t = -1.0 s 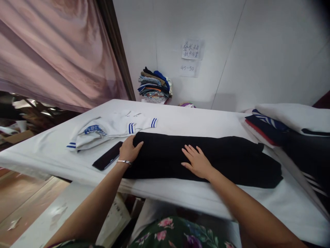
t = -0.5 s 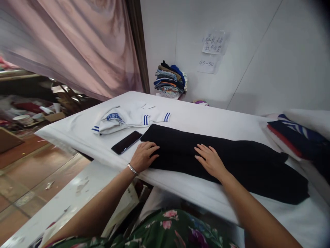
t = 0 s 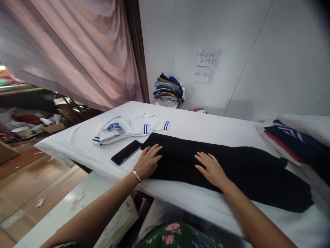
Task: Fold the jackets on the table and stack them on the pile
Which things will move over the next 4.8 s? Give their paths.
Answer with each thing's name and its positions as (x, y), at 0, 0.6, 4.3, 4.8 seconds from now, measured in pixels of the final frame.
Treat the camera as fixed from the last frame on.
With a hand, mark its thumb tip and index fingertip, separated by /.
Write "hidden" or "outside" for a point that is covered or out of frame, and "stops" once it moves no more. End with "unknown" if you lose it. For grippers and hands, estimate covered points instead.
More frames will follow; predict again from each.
right hand: (197, 166)/(194, 156) (196, 167)/(193, 155) (202, 160)/(203, 150) (266, 175)/(271, 167)

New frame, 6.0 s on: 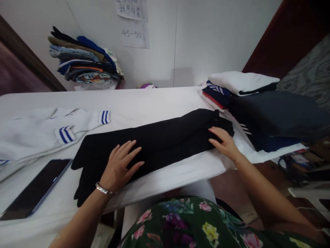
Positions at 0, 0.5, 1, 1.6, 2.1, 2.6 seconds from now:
left hand: (141, 161)/(141, 148) (142, 166)/(141, 163) (139, 167)/(138, 164) (128, 153)/(125, 142) (106, 151)/(102, 143) (104, 139)/(89, 136)
right hand: (212, 139)/(210, 129) (209, 140)/(200, 136) (216, 145)/(206, 135) (181, 127)/(181, 121) (198, 134)/(191, 125) (200, 128)/(188, 121)

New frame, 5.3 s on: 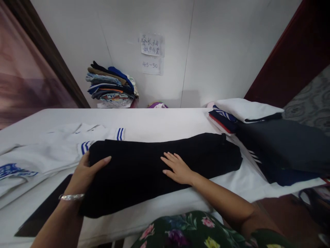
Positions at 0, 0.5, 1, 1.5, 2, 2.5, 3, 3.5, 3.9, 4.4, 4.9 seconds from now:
black jacket: hidden (178, 152) (202, 152) (205, 156) (209, 153) (209, 153) (206, 156) (207, 156) (207, 158) (205, 157) (208, 154)
right hand: (164, 172)/(160, 158) (187, 144)/(175, 151) (231, 136)/(221, 133) (248, 144)/(231, 142) (253, 150)/(257, 134) (218, 148)/(220, 141) (218, 148)/(220, 142) (208, 130)/(206, 126) (209, 131)/(207, 128) (208, 132)/(205, 133) (223, 140)/(222, 135)

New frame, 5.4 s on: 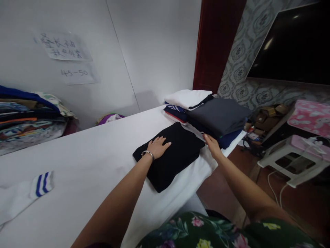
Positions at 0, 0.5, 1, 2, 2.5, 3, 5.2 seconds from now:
black jacket: (169, 154) (169, 153) (169, 155) (168, 154) (167, 154) (161, 153) hidden
left hand: (170, 142)/(166, 139) (170, 142)/(166, 138) (171, 143)/(166, 139) (145, 154)/(145, 154) (148, 156)/(144, 153) (138, 159)/(138, 155) (181, 146)/(179, 145)
right hand: (205, 135)/(202, 134) (196, 139)/(200, 129) (190, 145)/(192, 131) (199, 145)/(196, 146) (195, 139)/(193, 139) (190, 136)/(191, 130) unknown

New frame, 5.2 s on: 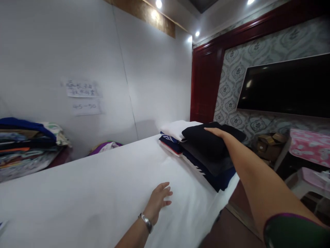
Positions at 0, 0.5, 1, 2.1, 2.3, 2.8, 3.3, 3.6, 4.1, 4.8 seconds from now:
white jacket with blue denim panel: (2, 227) (2, 227) (2, 227) hidden hidden (88, 229) (94, 241) (97, 243) (110, 236) outside
left hand: (171, 186)/(170, 184) (108, 226)/(112, 226) outside unknown

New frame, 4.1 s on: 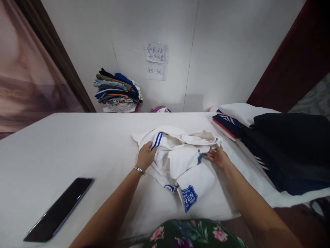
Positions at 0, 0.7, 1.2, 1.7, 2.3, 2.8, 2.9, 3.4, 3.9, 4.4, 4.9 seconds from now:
white jacket with blue denim panel: (178, 164) (183, 171) (189, 170) (155, 189) (163, 187) (160, 182) (160, 183) (159, 182) (155, 185) (158, 185) (155, 195)
left hand: (156, 147)/(155, 147) (194, 224)/(200, 230) (170, 158)/(170, 164) (132, 141)/(133, 145) (154, 140)/(150, 139) (102, 145)/(99, 153) (105, 153)/(101, 159) (131, 137)/(129, 134) (119, 133)/(117, 131) (130, 146)/(128, 147) (111, 179)/(115, 172)
right hand: (214, 143)/(210, 146) (209, 145)/(207, 145) (233, 147)/(234, 146) unknown

